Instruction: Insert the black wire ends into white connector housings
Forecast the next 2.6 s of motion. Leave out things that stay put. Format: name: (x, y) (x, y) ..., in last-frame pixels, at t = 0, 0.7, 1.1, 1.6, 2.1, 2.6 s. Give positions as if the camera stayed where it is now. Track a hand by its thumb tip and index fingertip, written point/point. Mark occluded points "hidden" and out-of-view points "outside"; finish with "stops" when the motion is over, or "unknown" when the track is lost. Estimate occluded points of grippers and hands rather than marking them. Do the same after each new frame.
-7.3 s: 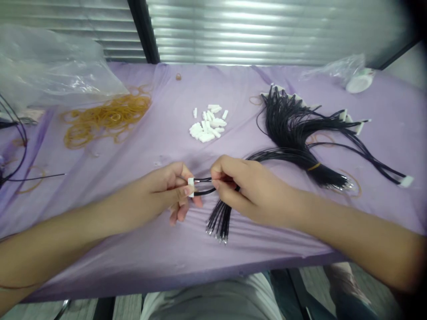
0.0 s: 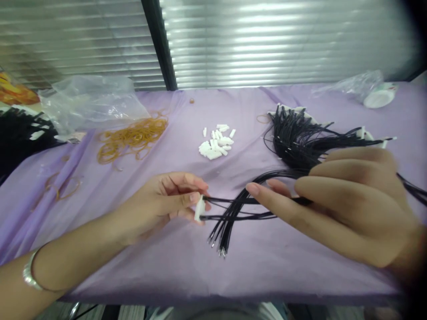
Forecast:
white connector housing: (199, 208) (189, 170) (201, 197) (201, 198) (204, 199) (183, 177)
black wire with metal tip: hidden hidden (216, 212) (216, 203) (215, 204) (204, 187)
left hand: (202, 199)/(207, 189) (193, 172)/(193, 158) (208, 202)/(205, 190) (208, 202)/(202, 192) (211, 203)/(204, 193) (202, 181)/(195, 171)
right hand: (269, 186)/(260, 182) (228, 219)/(223, 214) (230, 210)/(221, 205) (227, 202)/(222, 202) (223, 205)/(220, 206) (225, 212)/(217, 198)

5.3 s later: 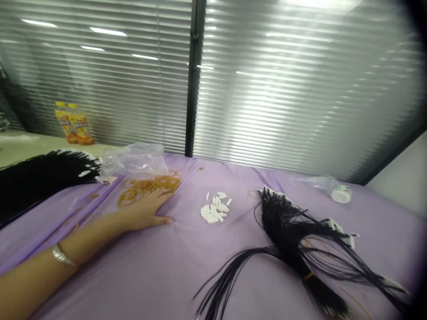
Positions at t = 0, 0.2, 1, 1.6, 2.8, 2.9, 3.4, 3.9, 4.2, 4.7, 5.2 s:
white connector housing: hidden hidden (206, 219) (201, 219) (190, 236) (190, 234) (191, 229) (193, 242) (195, 254) (196, 257) (196, 259)
black wire with metal tip: hidden hidden hidden hidden hidden hidden (205, 297) (208, 278) (203, 261) (205, 266) (203, 266)
left hand: (171, 220)/(174, 192) (171, 218)/(173, 191) (186, 229)/(193, 225) (189, 228)/(194, 222) unknown

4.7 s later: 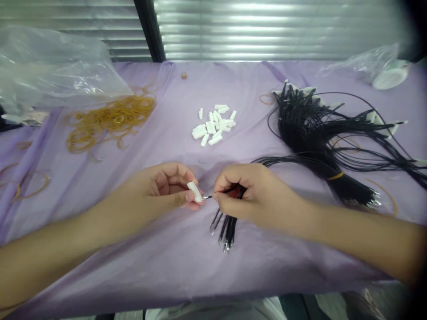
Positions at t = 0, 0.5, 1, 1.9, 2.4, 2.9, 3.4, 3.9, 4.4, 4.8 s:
white connector housing: (195, 191) (195, 193) (197, 194) (196, 194) (196, 202) (197, 200) (191, 191) (185, 173) (191, 185) (191, 185)
black wire with metal tip: (209, 196) (207, 197) (207, 201) (203, 199) (204, 201) (206, 200) (205, 193) (201, 179) (203, 189) (202, 185)
black wire with metal tip: hidden hidden hidden hidden hidden hidden (209, 213) (204, 200) (203, 192) (199, 192)
left hand: (198, 194)/(195, 188) (201, 194)/(194, 188) (204, 197)/(198, 189) (203, 202)/(206, 186) (186, 205)/(195, 199) (192, 205)/(198, 195) (196, 202)/(193, 189) (191, 177)/(198, 174) (199, 188)/(205, 173) (201, 189)/(201, 180)
right hand: (222, 200)/(220, 202) (219, 201)/(218, 207) (217, 204)/(217, 207) (210, 199)/(207, 202) (209, 200)/(207, 204) (210, 195)/(208, 202) (221, 195)/(214, 186) (218, 197)/(215, 195) (213, 190)/(210, 190) (204, 193)/(204, 193)

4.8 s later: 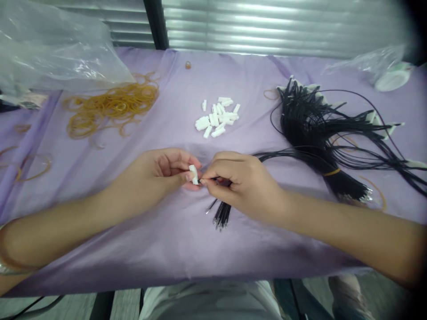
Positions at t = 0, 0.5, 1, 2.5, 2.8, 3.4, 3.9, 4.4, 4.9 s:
white connector housing: (193, 174) (191, 168) (191, 168) (200, 188) (199, 190) (198, 192) (198, 190) (198, 193) (199, 195)
black wire with metal tip: hidden hidden (217, 206) (211, 183) (210, 182) (208, 185) (208, 183) (207, 183) (207, 187)
left hand: (203, 178)/(204, 170) (196, 170)/(201, 161) (200, 174)/(200, 151) (205, 193)/(211, 183) (206, 194)/(212, 183) (204, 195)/(211, 184) (204, 191)/(210, 183) (204, 191)/(209, 183) (202, 190)/(205, 186)
right hand: (206, 182)/(206, 183) (226, 204)/(223, 203) (227, 200)/(225, 202) (221, 189)/(221, 189) (220, 189)/(221, 191) (219, 190)/(217, 192) (219, 186)/(215, 188) (216, 184)/(214, 185) (212, 188)/(210, 190)

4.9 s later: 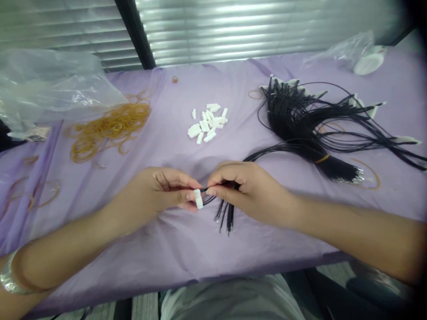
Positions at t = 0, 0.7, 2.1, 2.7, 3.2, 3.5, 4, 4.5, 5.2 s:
white connector housing: (198, 198) (201, 201) (201, 200) (196, 196) (194, 185) (199, 201) (195, 198) (192, 193) (193, 194)
black wire with metal tip: (205, 189) (205, 191) (204, 191) (209, 179) (206, 173) (212, 179) (206, 192) (205, 180) (205, 183)
black wire with metal tip: hidden hidden hidden hidden (215, 202) (215, 202) (214, 208) (205, 203) (205, 201)
left hand: (200, 192)/(203, 189) (202, 198)/(203, 192) (200, 196)/(200, 191) (193, 190)/(199, 183) (194, 193)/(192, 184) (190, 201)/(203, 189) (195, 208)/(200, 202) (200, 194)/(200, 188) (201, 199)/(201, 192)
right hand: (209, 190)/(209, 192) (210, 190)/(207, 197) (211, 189)/(210, 197) (220, 194)/(214, 189) (227, 203)/(225, 204) (228, 207)/(226, 209) (224, 198)/(221, 198) (218, 203)/(219, 206) (217, 200)/(218, 202)

